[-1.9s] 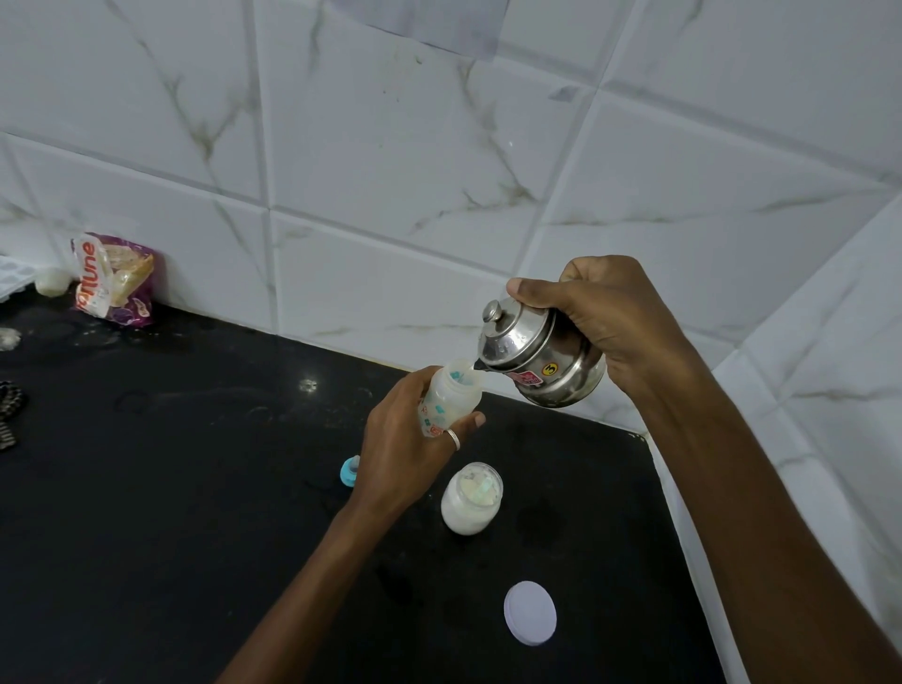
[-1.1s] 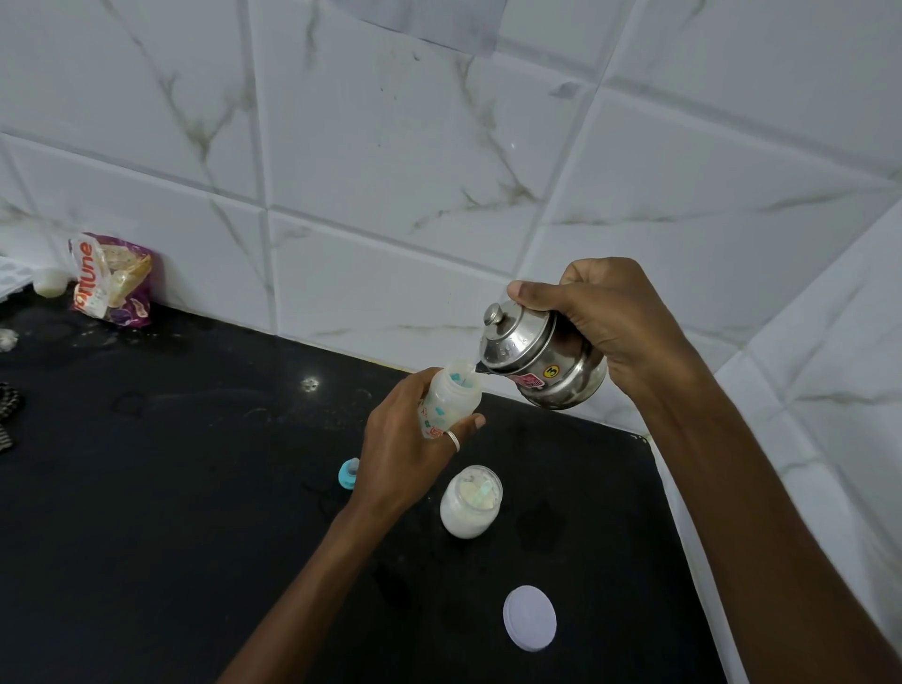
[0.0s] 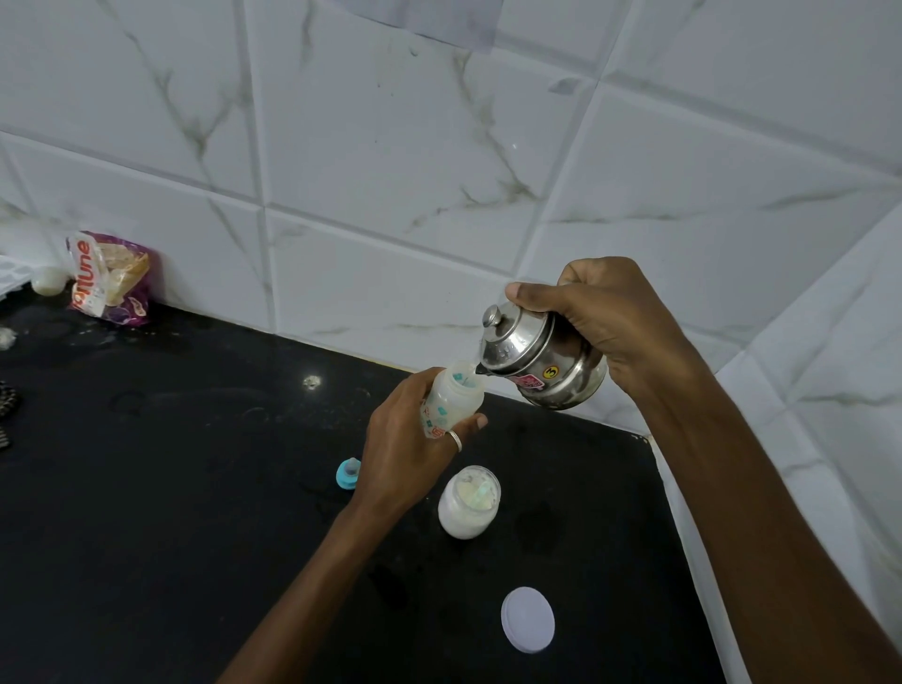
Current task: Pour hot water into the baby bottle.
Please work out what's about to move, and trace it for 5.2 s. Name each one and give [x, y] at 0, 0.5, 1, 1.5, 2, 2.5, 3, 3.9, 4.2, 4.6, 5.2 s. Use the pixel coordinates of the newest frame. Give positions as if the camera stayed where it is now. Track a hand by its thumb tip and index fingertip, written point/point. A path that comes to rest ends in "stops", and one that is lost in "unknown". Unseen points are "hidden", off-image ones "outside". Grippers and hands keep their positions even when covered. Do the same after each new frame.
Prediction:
small steel kettle: [543, 357] [543, 358] [542, 361] [542, 363] [540, 366] [536, 366] [537, 364] [544, 365] [548, 367] [563, 372] [572, 375]
clear patterned baby bottle: [452, 399] [452, 401] [452, 403] [451, 406] [447, 409] [447, 409] [449, 408] [453, 409] [454, 408] [465, 411] [477, 414]
left hand: [481, 420]/[449, 371] [482, 420]/[446, 372] [480, 423]/[446, 373] [480, 427]/[445, 376] [476, 431]/[442, 377] [475, 431]/[441, 379] [478, 428]/[443, 379] [482, 429]/[448, 379] [483, 428]/[449, 379] [493, 433]/[459, 381] [505, 437]/[470, 386]
right hand: [509, 283]/[569, 301] [509, 284]/[567, 302] [508, 286]/[563, 305] [507, 287]/[564, 306] [503, 290]/[564, 308] [498, 292]/[558, 308] [498, 292]/[556, 307] [506, 294]/[565, 310] [512, 295]/[570, 312] [527, 298]/[585, 317] [532, 304]/[590, 320]

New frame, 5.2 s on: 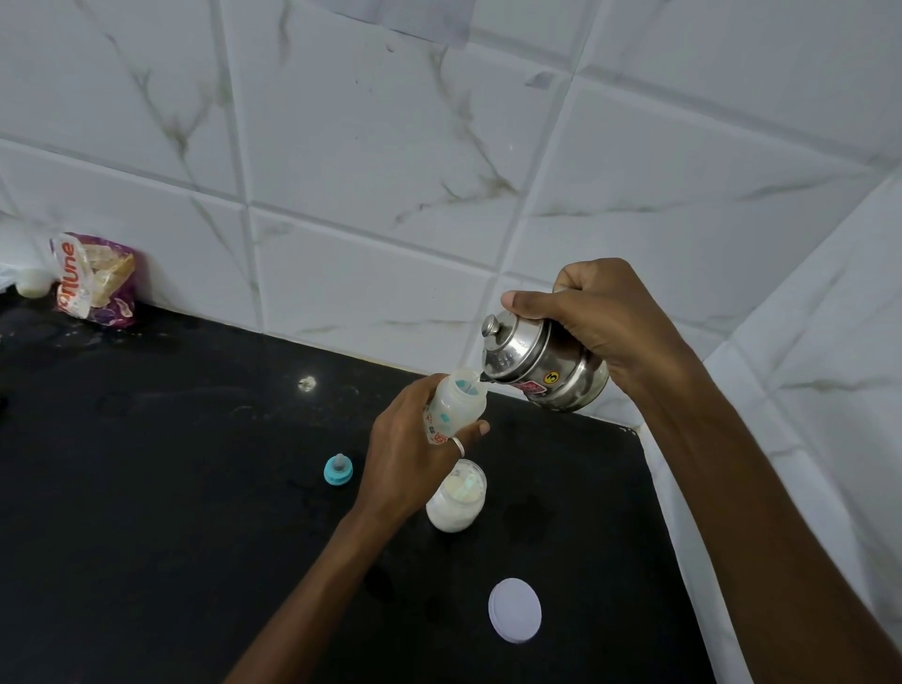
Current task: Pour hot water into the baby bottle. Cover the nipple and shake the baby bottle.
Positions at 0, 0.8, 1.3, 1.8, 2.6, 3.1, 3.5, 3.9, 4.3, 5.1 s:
small steel kettle: [544, 362] [546, 364] [552, 367] [561, 374] [576, 429] [570, 476] [547, 504] [533, 514] [533, 514] [540, 508]
clear patterned baby bottle: [455, 405] [460, 406] [463, 408] [467, 412] [500, 436] [498, 469] [490, 496] [484, 505] [482, 508] [465, 513]
left hand: [483, 427]/[449, 378] [486, 427]/[452, 378] [489, 432]/[457, 380] [496, 433]/[461, 384] [526, 460]/[505, 411] [524, 491]/[500, 444] [516, 520]/[488, 472] [506, 526]/[481, 481] [505, 529]/[475, 482] [490, 538]/[466, 487]
right hand: [504, 294]/[560, 308] [505, 297]/[561, 310] [513, 299]/[569, 313] [544, 302]/[602, 326] [623, 380]/[611, 388] [606, 449]/[604, 450] [576, 496]/[583, 491] [562, 508]/[581, 512] [562, 503]/[566, 502] [540, 515]/[569, 504]

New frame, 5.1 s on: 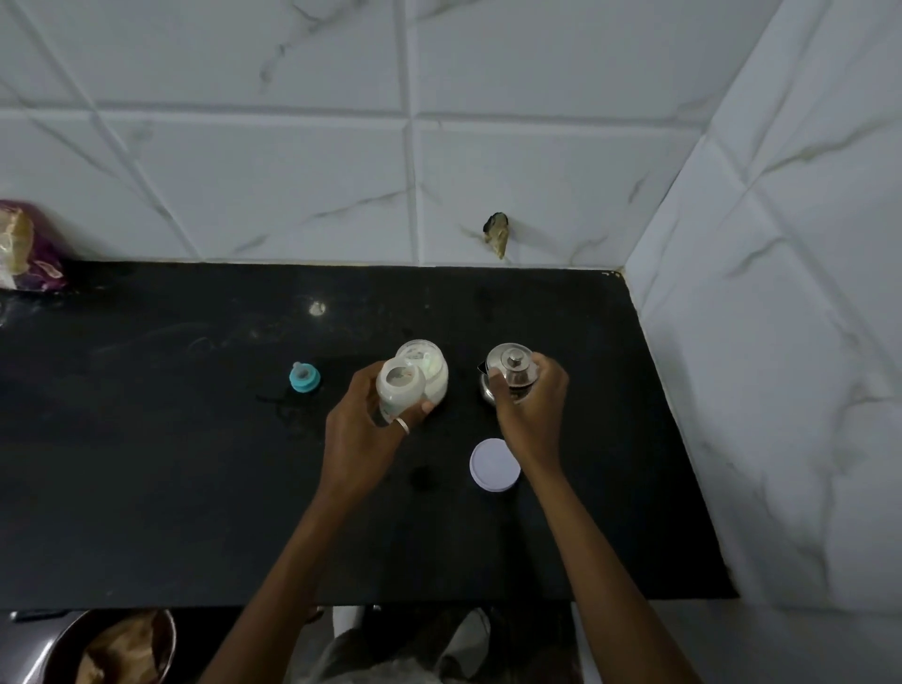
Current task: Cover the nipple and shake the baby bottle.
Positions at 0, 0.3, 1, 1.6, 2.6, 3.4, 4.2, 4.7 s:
clear patterned baby bottle: [399, 391] [330, 392] [211, 379] [217, 377] [244, 189] [181, 84] [143, 94] [166, 115]
blue bottle cap with nipple: [303, 377] [303, 377] [303, 377] [300, 375] [254, 128] outside outside outside
left hand: [429, 408]/[397, 365] [359, 407]/[331, 369] [235, 393]/[212, 358] [238, 390]/[217, 359] [274, 202]/[250, 152] [199, 67]/[184, 15] [162, 42]/[168, 7] [202, 67]/[192, 25]
right hand: [494, 376]/[526, 360] [427, 377]/[456, 356] [284, 374]/[302, 356] [292, 387]/[299, 357] [263, 156]/[230, 101] outside outside outside

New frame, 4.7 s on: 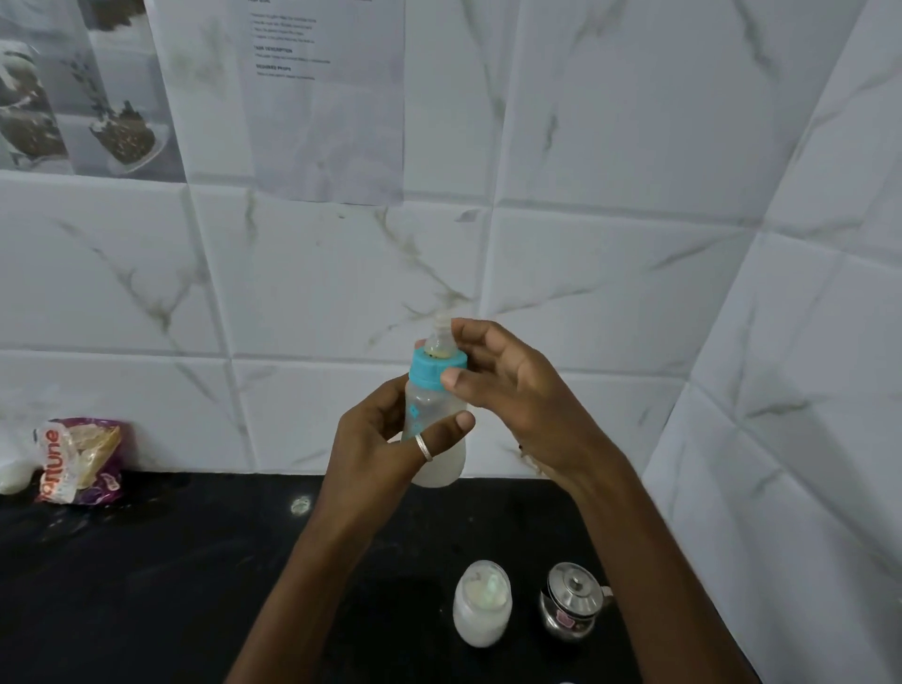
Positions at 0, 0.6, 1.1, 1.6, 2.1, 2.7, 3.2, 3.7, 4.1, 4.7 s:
clear patterned baby bottle: [435, 429] [441, 429] [429, 419] [437, 453] [432, 442] [420, 420] [410, 427] [389, 473] [405, 476] [380, 481]
blue bottle cap with nipple: [438, 362] [446, 362] [443, 365] [441, 378] [437, 368] [437, 373] [429, 383] [403, 430] [441, 429] [412, 429]
left hand: [475, 411]/[451, 379] [475, 416]/[458, 376] [468, 413]/[441, 372] [447, 432]/[466, 404] [448, 420]/[462, 397] [435, 431]/[439, 376] [429, 433]/[420, 387] [408, 479]/[387, 428] [303, 502]/[300, 476] [282, 487]/[302, 483]
right hand: [443, 372]/[441, 329] [444, 361]/[464, 323] [424, 374]/[446, 343] [436, 385]/[417, 343] [431, 370]/[421, 332] [410, 373]/[425, 341] [401, 383]/[427, 350] [364, 480]/[386, 439] [391, 466]/[401, 445] [379, 462]/[379, 449]

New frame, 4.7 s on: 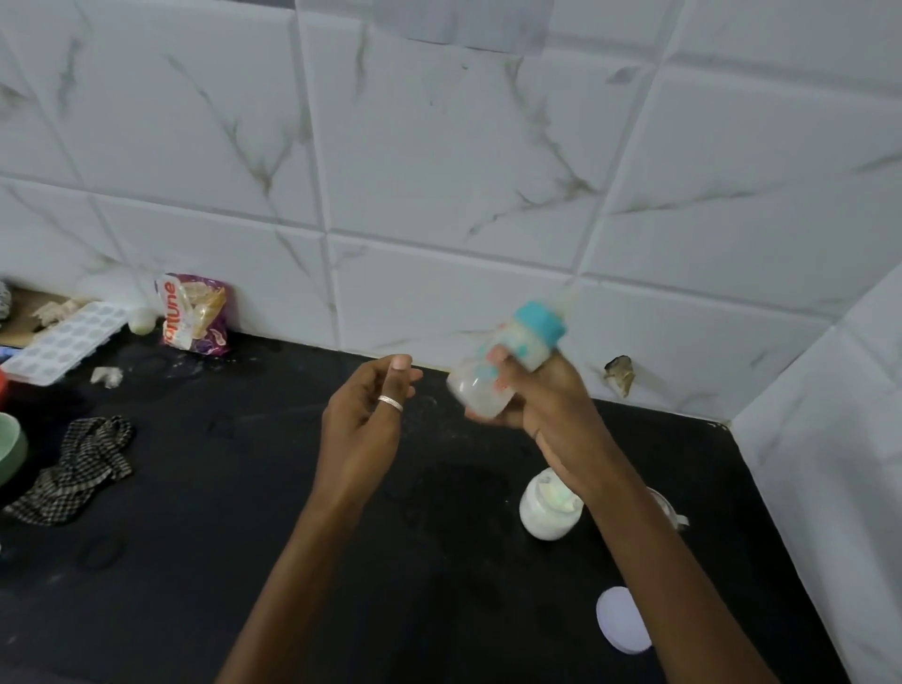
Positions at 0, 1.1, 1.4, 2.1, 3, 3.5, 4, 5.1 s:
clear patterned baby bottle: [498, 371] [492, 390] [499, 386] [549, 349] [512, 394] [525, 378] [562, 353] [550, 362]
blue bottle cap with nipple: [541, 322] [526, 331] [533, 329] [606, 312] [547, 334] [567, 328] [618, 318] [601, 326]
left hand: [399, 360]/[416, 360] [410, 351]/[427, 353] [414, 351]/[432, 353] [412, 354]/[430, 357] [419, 357]/[436, 359] [426, 359]/[443, 359] [436, 371]/[441, 371] [428, 359]/[439, 365]
right hand: [503, 350]/[496, 339] [491, 361]/[490, 347] [500, 359]/[499, 343] [556, 328]/[534, 322] [520, 368]/[506, 347] [534, 356]/[519, 344] [569, 335]/[551, 327] [552, 353]/[535, 339]

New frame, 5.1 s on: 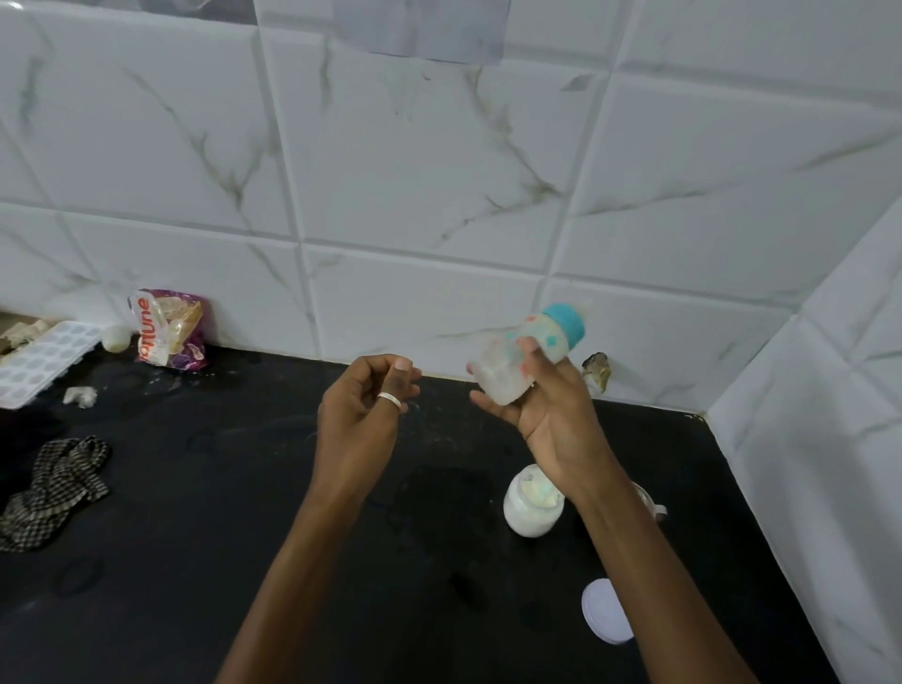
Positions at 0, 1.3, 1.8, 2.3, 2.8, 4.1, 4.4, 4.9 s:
clear patterned baby bottle: [517, 360] [492, 423] [471, 435] [474, 433] [476, 427] [504, 410] [496, 415] [510, 408]
blue bottle cap with nipple: [564, 323] [515, 378] [491, 391] [495, 386] [504, 383] [543, 382] [533, 382] [550, 383]
left hand: [398, 362]/[409, 367] [408, 397]/[414, 399] [408, 406]/[413, 404] [406, 404]/[410, 402] [408, 408]/[413, 405] stops
right hand: [517, 350]/[504, 338] [489, 402]/[485, 395] [470, 413]/[468, 403] [475, 407]/[473, 397] [478, 408]/[476, 396] [500, 396]/[498, 385] [495, 400]/[495, 387] [512, 390]/[506, 382]

